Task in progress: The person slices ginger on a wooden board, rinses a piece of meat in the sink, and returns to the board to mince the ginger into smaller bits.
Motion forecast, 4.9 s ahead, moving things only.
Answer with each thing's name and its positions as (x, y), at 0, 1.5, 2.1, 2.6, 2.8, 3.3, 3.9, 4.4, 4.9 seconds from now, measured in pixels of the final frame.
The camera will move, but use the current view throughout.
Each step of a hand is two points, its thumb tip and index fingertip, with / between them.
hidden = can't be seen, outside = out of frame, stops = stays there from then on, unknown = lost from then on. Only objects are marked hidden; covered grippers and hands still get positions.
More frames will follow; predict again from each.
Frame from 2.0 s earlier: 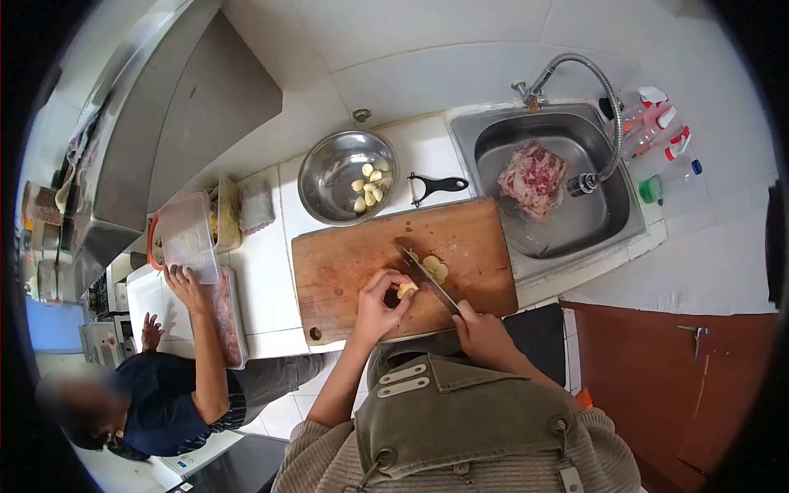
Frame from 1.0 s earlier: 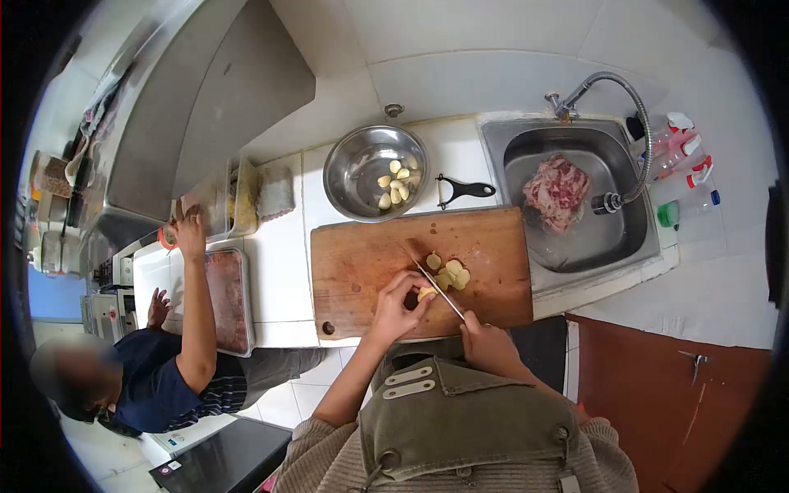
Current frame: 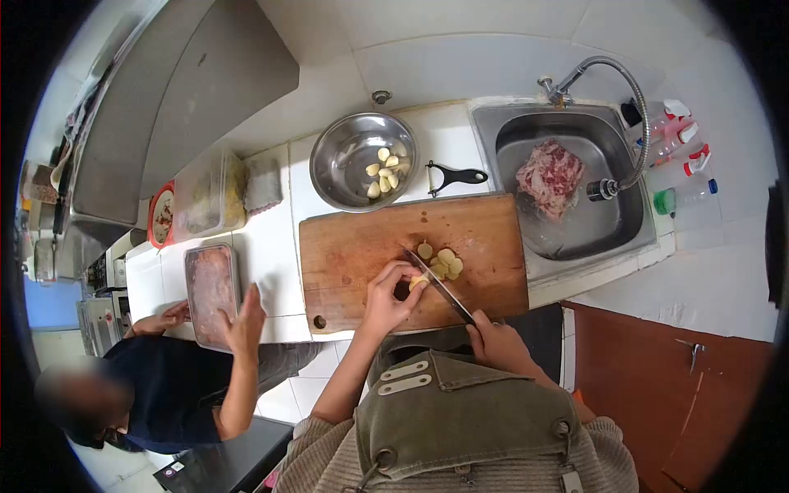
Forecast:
kitchen knife: (441, 287) (441, 290) (439, 289) (427, 279) (438, 285) (443, 291) (431, 285) (433, 288) (442, 292)
right hand: (469, 326)/(476, 320) (469, 331)/(477, 323) (464, 325)/(471, 321) (452, 312)/(455, 306) (462, 321)/(468, 317) (470, 327)/(478, 321) (454, 318)/(461, 311) (454, 319)/(461, 313) (468, 327)/(475, 320)

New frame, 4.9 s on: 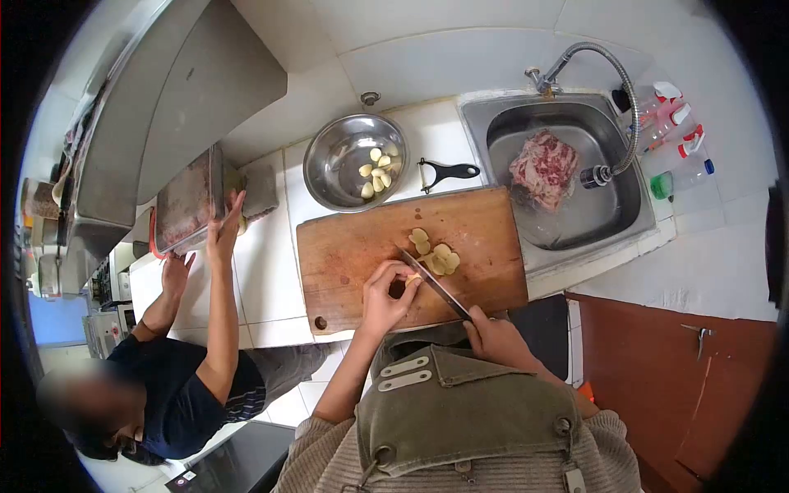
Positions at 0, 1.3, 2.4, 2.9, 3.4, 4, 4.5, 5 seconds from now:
kitchen knife: (439, 287) (416, 271) (433, 285) (419, 275) (422, 279) (432, 284) (420, 278) (424, 281)
right hand: (467, 321)/(474, 314) (442, 304)/(444, 296) (455, 315)/(460, 306) (444, 307)/(445, 294) (446, 309)/(450, 302) (458, 314)/(462, 307) (443, 309)/(447, 301) (449, 313)/(451, 305)

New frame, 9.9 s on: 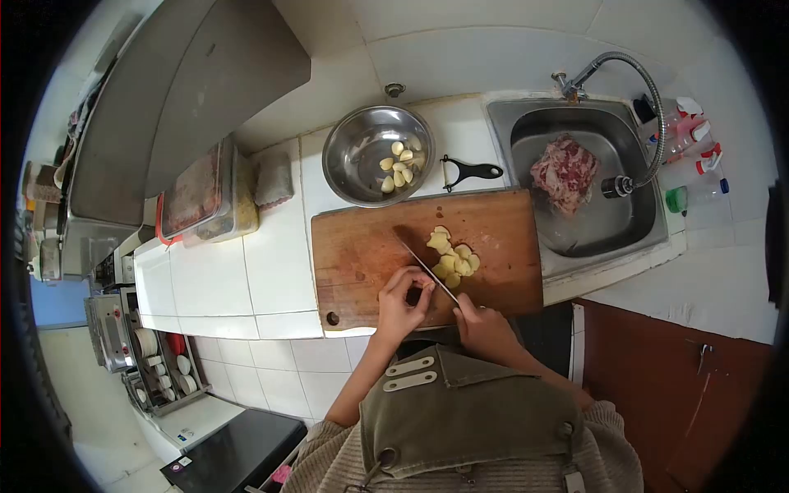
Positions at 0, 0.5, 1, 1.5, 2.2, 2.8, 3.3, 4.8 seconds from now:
kitchen knife: (433, 275) (440, 281) (424, 270) (435, 272) (439, 283) (438, 283) (418, 266) (433, 281)
right hand: (457, 311)/(462, 303) (462, 316)/(468, 306) (446, 304)/(451, 296) (460, 312)/(467, 307) (462, 317)/(469, 311) (461, 318)/(465, 308) (443, 303)/(448, 296) (454, 314)/(456, 300)

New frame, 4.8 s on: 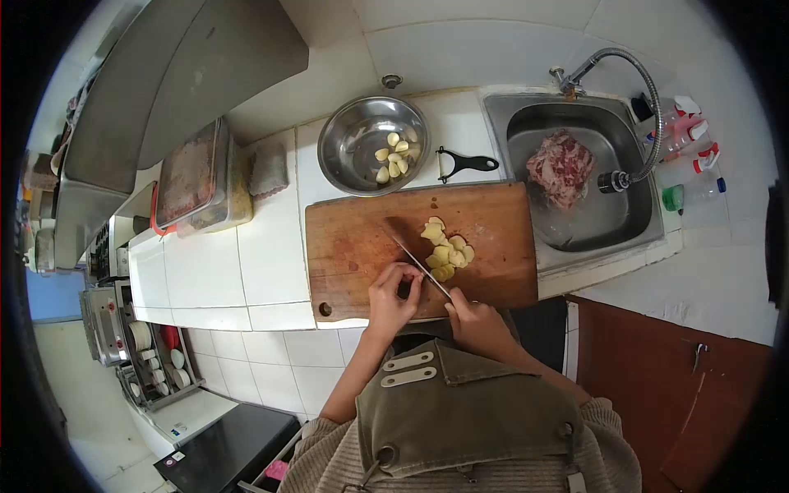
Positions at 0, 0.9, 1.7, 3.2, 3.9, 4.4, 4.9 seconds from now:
kitchen knife: (427, 272) (417, 260) (410, 263) (418, 262) (413, 260) (429, 259) (445, 276)
peeled ginger: (419, 275) (420, 276) (418, 279) hidden (418, 276) (449, 247) (449, 247)
right hand: (448, 306)/(450, 292) (442, 299)/(446, 291) (439, 298)/(443, 289) (441, 297)/(445, 289) (439, 295)/(443, 284) (477, 294)/(474, 269) (491, 305)/(490, 284)

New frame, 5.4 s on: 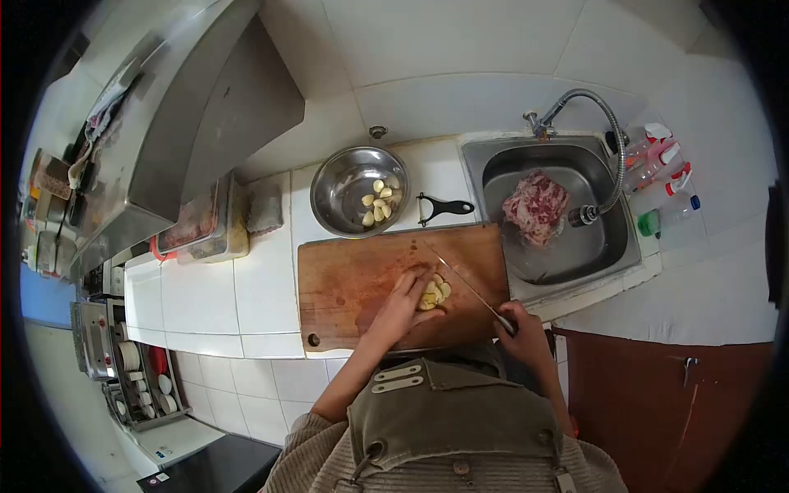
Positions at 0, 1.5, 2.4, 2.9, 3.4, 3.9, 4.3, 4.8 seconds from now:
kitchen knife: (473, 292) (463, 275) (438, 285) (436, 293) (432, 290) (430, 298) (432, 303) (429, 310)
left hand: (441, 309)/(433, 266) (411, 270)/(407, 269) (419, 241)/(418, 232) (421, 243)/(417, 236) (419, 243)/(412, 237) (419, 251)/(407, 252) (422, 255)/(411, 256) (418, 263)/(407, 267)
right hand: (496, 321)/(503, 307) (500, 296)/(500, 294) (467, 271)/(483, 283) (468, 276)/(483, 288) (463, 278)/(478, 293) (461, 287)/(477, 301) (461, 288)/(477, 301) (459, 294)/(476, 311)

